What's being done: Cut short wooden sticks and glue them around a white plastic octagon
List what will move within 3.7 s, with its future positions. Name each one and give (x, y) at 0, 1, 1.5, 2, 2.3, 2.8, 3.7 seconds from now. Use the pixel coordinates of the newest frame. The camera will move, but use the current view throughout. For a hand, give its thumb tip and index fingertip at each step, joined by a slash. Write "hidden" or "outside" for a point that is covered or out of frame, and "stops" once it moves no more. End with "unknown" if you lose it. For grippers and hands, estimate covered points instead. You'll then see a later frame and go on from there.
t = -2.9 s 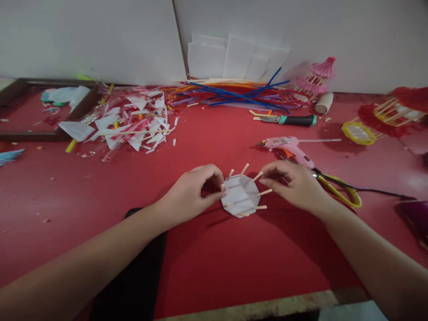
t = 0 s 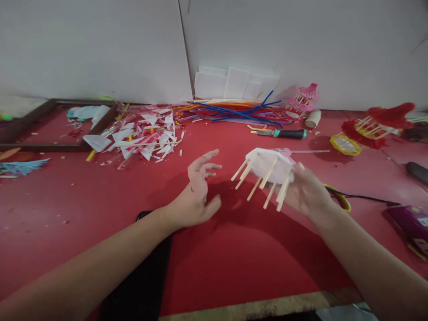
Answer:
white plastic octagon with wooden sticks: (269, 169) (249, 188) (249, 188) (249, 188) (248, 186) (250, 188) (264, 165)
left hand: (221, 197)/(218, 162) (217, 207)/(225, 169) (227, 202)/(230, 168) (219, 195)/(234, 184) (215, 191)/(231, 182) (216, 193)/(230, 179) (217, 191)/(227, 173)
right hand: (288, 163)/(259, 160) (256, 220)/(256, 159) (274, 198)/(260, 181) (268, 197)/(253, 182) (267, 196)/(251, 181) (263, 201)/(253, 185) (285, 164)/(269, 159)

